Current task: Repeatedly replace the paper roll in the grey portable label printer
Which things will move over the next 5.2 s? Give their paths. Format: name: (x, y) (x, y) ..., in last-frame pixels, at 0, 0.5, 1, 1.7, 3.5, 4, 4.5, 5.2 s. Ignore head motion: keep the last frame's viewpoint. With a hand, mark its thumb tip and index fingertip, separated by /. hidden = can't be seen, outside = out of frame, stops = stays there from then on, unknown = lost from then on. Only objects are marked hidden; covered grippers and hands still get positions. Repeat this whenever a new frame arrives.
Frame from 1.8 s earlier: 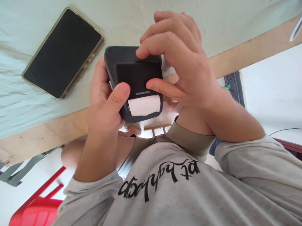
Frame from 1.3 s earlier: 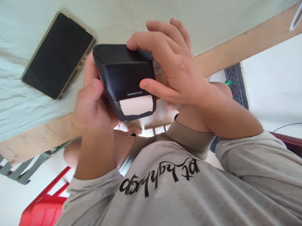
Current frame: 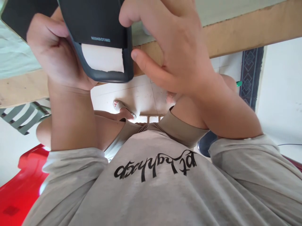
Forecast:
grey portable label printer: (98, 33) (98, 33) (98, 33) (81, 24) (82, 32) (76, 27) (77, 27) (80, 31)
white paper roll with narrow core: (103, 59) (101, 58) (99, 57) (91, 60) hidden outside outside outside
white paper roll with wide black core: (147, 30) (147, 30) (147, 30) (147, 30) (147, 30) (147, 30) (147, 30) (152, 11)
right hand: (170, 59)/(134, 46) (183, 63)/(150, 28) (161, 26)/(152, 14) (79, 15)/outside unknown

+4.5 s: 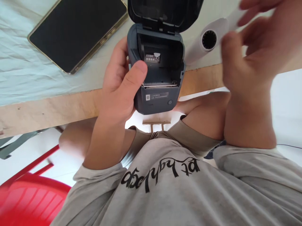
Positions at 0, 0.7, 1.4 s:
white paper roll with wide black core: (202, 45) (198, 47) (197, 57)
left hand: (152, 58)/(152, 36) (156, 59)/(156, 39) (142, 64)/(146, 38)
right hand: (230, 29)/(224, 10) (187, 59)/(183, 29) (196, 61)/(192, 27)

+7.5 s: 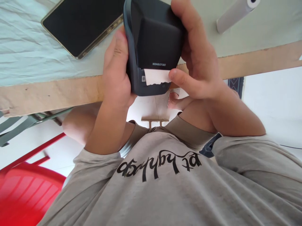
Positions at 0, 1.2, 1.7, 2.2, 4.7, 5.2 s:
grey portable label printer: (153, 49) (146, 54) (153, 54) (157, 51) (155, 54) (159, 52)
white paper roll with narrow core: (237, 15) (237, 15) (237, 15) hidden (167, 43) (161, 50)
white paper roll with wide black core: (157, 77) (154, 56) (159, 60) (233, 22) (223, 17) (223, 17)
left hand: (118, 27)/(146, 30) (117, 73)/(118, 14) (123, 67)/(132, 16) (127, 57)/(140, 14) (126, 66)/(142, 17) (159, 43)/(150, 12)
right hand: (172, 74)/(161, 6) (201, 26)/(183, 21) (168, 59)/(160, 53) (230, 9)/(212, 11) (176, 44)/(163, 44) (177, 46)/(165, 52)

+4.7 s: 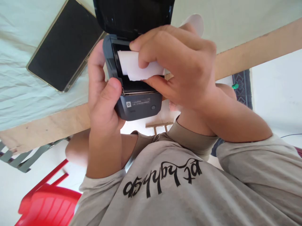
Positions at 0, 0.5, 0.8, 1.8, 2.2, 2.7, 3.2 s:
white paper roll with narrow core: (141, 65) (136, 73) (133, 82) (143, 101) (142, 111) (140, 110) (141, 108)
left hand: (101, 100)/(112, 42) (123, 75)/(115, 39) (137, 93)/(113, 39) unknown
right hand: (150, 64)/(138, 65) (152, 66)/(143, 72) (142, 101)/(144, 100) (143, 81)/(146, 80) (142, 89)/(136, 69) (146, 97)/(127, 32) (170, 103)/(132, 66)

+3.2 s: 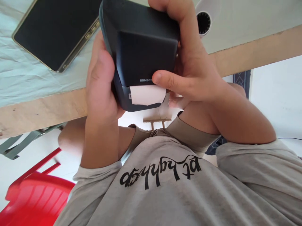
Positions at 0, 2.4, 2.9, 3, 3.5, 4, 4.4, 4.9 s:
grey portable label printer: (141, 56) (132, 55) (137, 59) (132, 57) (138, 54) stops
white paper roll with narrow core: (147, 95) (142, 59) (210, 21) (226, 12) outside outside stops
white paper roll with wide black core: (203, 24) (203, 24) (203, 24) (203, 24) (203, 24) (203, 24) (182, 34) (180, 46)
left hand: (108, 39)/(134, 22) (92, 57)/(122, 37) (106, 51)/(127, 42) (103, 47)/(121, 38) (123, 56)/(124, 41) (111, 53)/(121, 49) (106, 58)/(121, 38) (105, 55)/(121, 51)

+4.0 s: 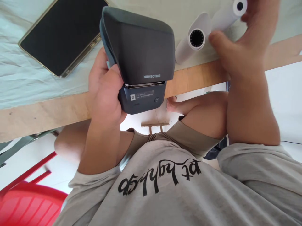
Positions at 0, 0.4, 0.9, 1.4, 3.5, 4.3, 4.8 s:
grey portable label printer: (140, 63) (140, 63) (140, 64) (140, 63) (141, 69) stops
white paper roll with wide black core: (191, 44) (179, 49) (176, 57) (201, 48) (172, 51) (146, 71) (147, 85)
left hand: (117, 62)/(126, 58) (113, 66)/(127, 49) (111, 63)/(126, 60) (107, 60)/(127, 53) (112, 54)/(132, 56) (105, 52)/(132, 51) unknown
right hand: (216, 39)/outside (188, 43)/(180, 21) (171, 71)/(164, 55) (201, 38)/(196, 41) (167, 57)/(173, 67) (163, 75)/(155, 83) unknown

